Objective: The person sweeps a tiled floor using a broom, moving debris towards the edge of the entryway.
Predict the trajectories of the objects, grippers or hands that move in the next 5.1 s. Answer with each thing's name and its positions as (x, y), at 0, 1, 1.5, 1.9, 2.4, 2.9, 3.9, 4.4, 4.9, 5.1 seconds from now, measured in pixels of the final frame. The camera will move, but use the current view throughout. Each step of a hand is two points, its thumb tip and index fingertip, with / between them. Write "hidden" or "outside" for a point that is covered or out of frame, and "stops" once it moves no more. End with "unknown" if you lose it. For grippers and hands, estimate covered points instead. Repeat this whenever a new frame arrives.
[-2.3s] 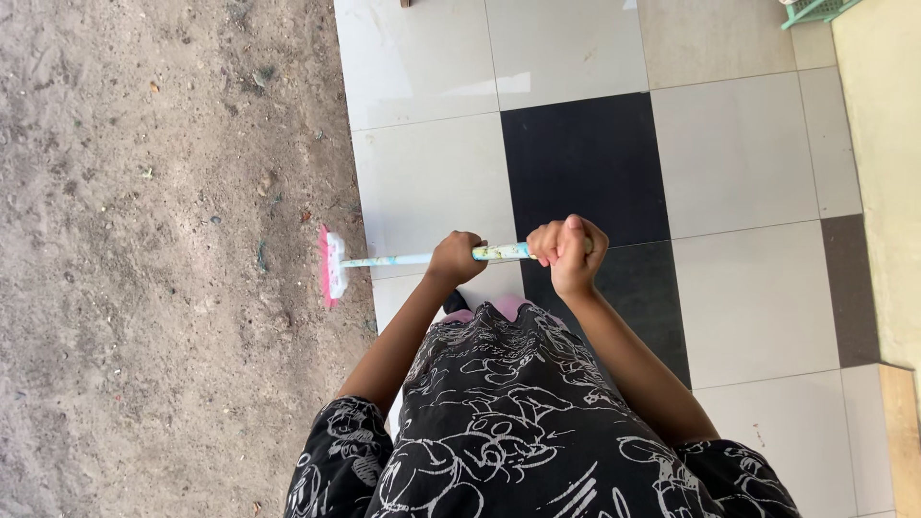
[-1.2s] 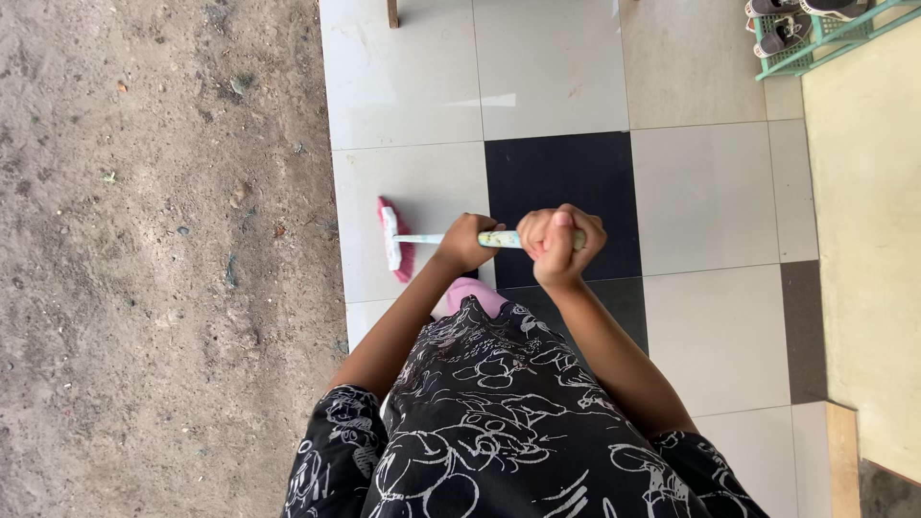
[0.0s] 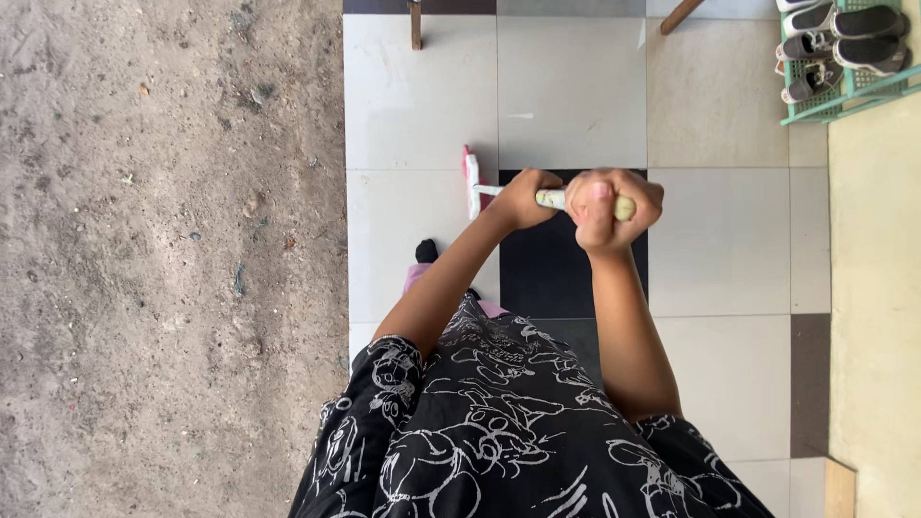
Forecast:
pink and white broom with patterned handle: (492, 190) (451, 111) (499, 37) (438, 46) outside outside outside outside outside outside
left hand: (562, 195)/(554, 194) (533, 140)/(534, 140) (568, 79)/(567, 79) (505, 82)/(503, 85) outside (519, 24)/(512, 29) outside outside outside outside
right hand: (599, 178)/(599, 210) (632, 41)/(618, 75) outside outside outside outside outside outside outside outside

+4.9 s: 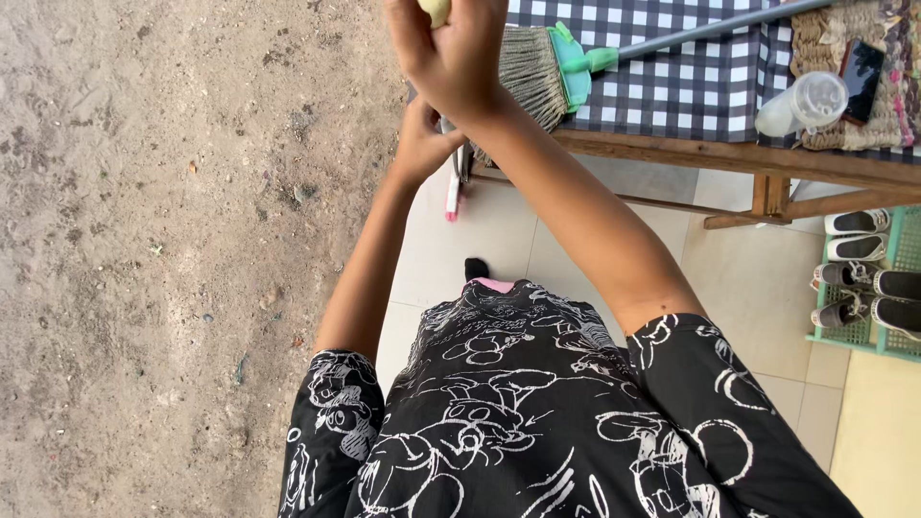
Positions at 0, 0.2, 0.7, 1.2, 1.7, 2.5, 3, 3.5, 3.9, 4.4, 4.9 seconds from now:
pink and white broom with patterned handle: (450, 129) (450, 136) (447, 75) (419, 51) outside outside (316, 2) (309, 33) (316, 134) (337, 200) (285, 202)
left hand: (474, 125)/(466, 97) (470, 84)/(462, 65) (465, 87)/(458, 88) (462, 10)/outside (391, 14)/(385, 24) (383, 16)/(379, 15) (375, 50)/(370, 57) (390, 94)/(389, 95) (405, 172)/(395, 166) (394, 205)/(390, 205) (369, 214)/(368, 207)
right hand: outside/(418, 18) (422, 8)/(438, 42) outside/(510, 5) outside outside outside outside (237, 30)/(287, 63) (295, 135)/(337, 167) (272, 168)/(323, 211) (212, 227)/(241, 243)

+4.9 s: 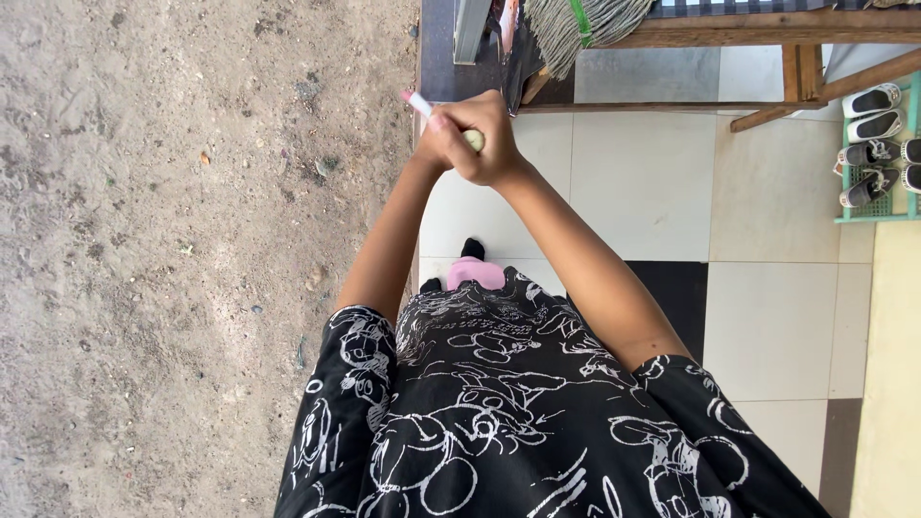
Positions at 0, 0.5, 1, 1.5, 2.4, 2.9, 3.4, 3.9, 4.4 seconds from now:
pink and white broom with patterned handle: (435, 117) (442, 175) (556, 231) (489, 238) (696, 270) (740, 243) (589, 246) (633, 260) outside
left hand: (485, 132)/(478, 128) (539, 181)/(523, 177) (601, 200)/(602, 187) (571, 237)/(554, 240) (758, 281)/(739, 278) (763, 264)/(751, 257) (632, 247)/(616, 248) (663, 269)/(648, 269) outside
right hand: (441, 118)/(452, 140) (615, 133)/(599, 184) (599, 128)/(591, 167) (655, 215)/(637, 248) outside (874, 256)/(856, 276) (763, 230)/(738, 258) (821, 264)/(794, 294) outside

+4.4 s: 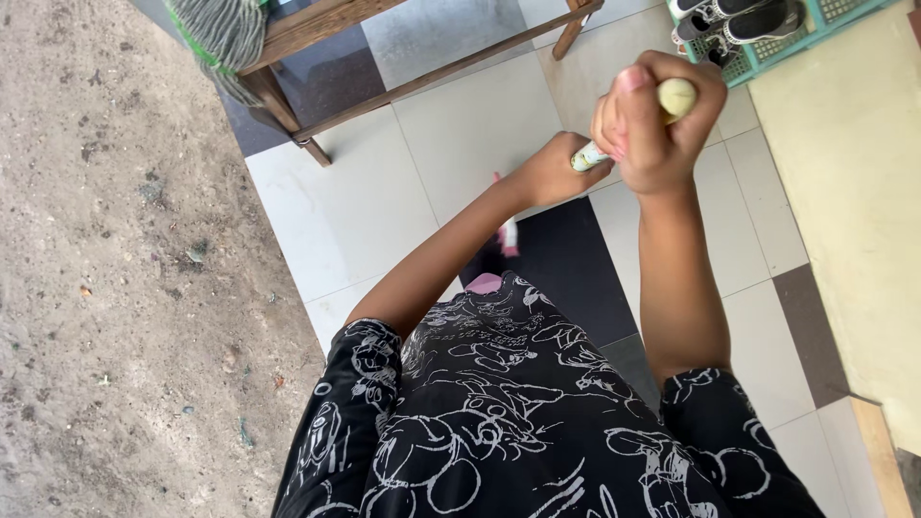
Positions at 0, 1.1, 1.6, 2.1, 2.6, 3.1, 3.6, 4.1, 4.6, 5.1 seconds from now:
pink and white broom with patterned handle: (580, 161) (408, 236) (434, 216) (689, 150) (676, 127) (535, 208) (644, 160) (802, 50) (766, 94) (702, 145)
left hand: (604, 169)/(596, 171) (472, 217)/(463, 223) (496, 200)/(484, 208) (701, 115)/(696, 111) (653, 146)/(642, 146) (572, 194)/(560, 203) (684, 158)/(671, 159) (787, 95)/(781, 85) (773, 104)/(748, 105) (720, 147)/(706, 153)
right hand: (624, 71)/(630, 111) (505, 158)/(516, 190) (557, 135)/(566, 168) (763, 32)/(780, 66) (782, 57)/(773, 98) (665, 122)/(668, 157) outside/(845, 120) (893, 48)/(865, 69) outside outside/(882, 95)

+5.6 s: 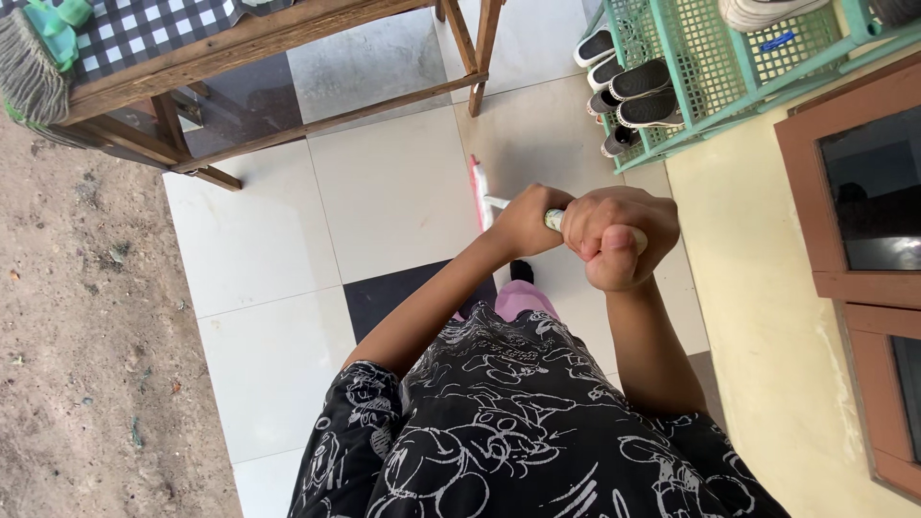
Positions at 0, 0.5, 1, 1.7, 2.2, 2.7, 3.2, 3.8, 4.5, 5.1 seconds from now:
pink and white broom with patterned handle: (501, 203) (634, 150) (530, 210) (657, 203) (746, 159) (800, 185) (882, 209) (788, 175) (698, 189) (807, 164)
left hand: (573, 233)/(573, 218) (643, 189)/(642, 192) (573, 219)/(565, 220) (704, 219)/(696, 212) (762, 187)/(760, 178) (833, 189)/(811, 183) (902, 180)/(909, 158) (816, 182)/(813, 162) (733, 191)/(715, 188) (796, 162)/(790, 147)
right hand: (615, 223)/(598, 249) (620, 206)/(625, 221) (692, 174)/(656, 206) (866, 181)/(822, 218) (813, 176)/(793, 185) outside outside outside/(910, 170) outside/(882, 174) outside

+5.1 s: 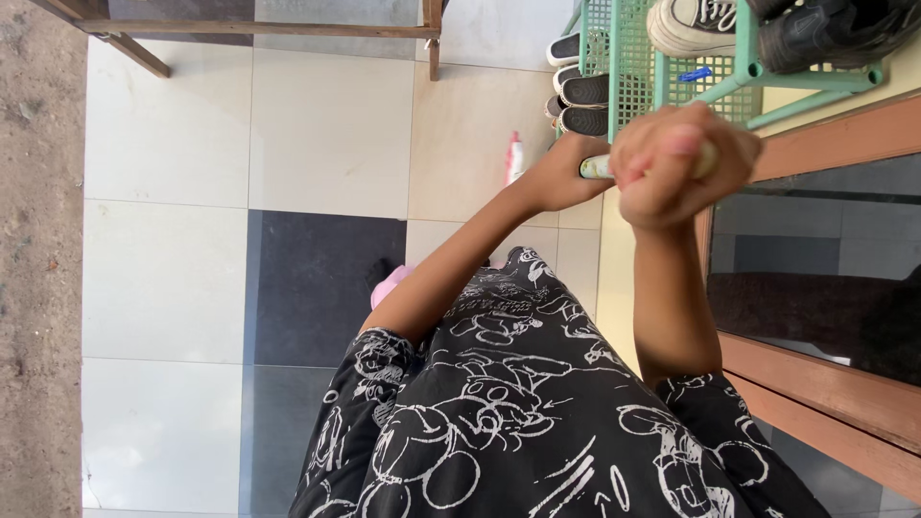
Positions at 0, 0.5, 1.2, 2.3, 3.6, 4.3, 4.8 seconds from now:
pink and white broom with patterned handle: (587, 168) (411, 182) (246, 213) (312, 256) (97, 291) (63, 287) outside
left hand: (614, 178)/(617, 163) (500, 190)/(493, 191) (349, 225)/(343, 225) (417, 267)/(415, 267) (249, 306)/(254, 293) (190, 304)/(204, 294) (31, 331)/(44, 318)
right hand: (681, 129)/(641, 165) (513, 161)/(502, 185) (363, 204)/(353, 230) (390, 265)/(392, 287) outside/(6, 362) outside outside

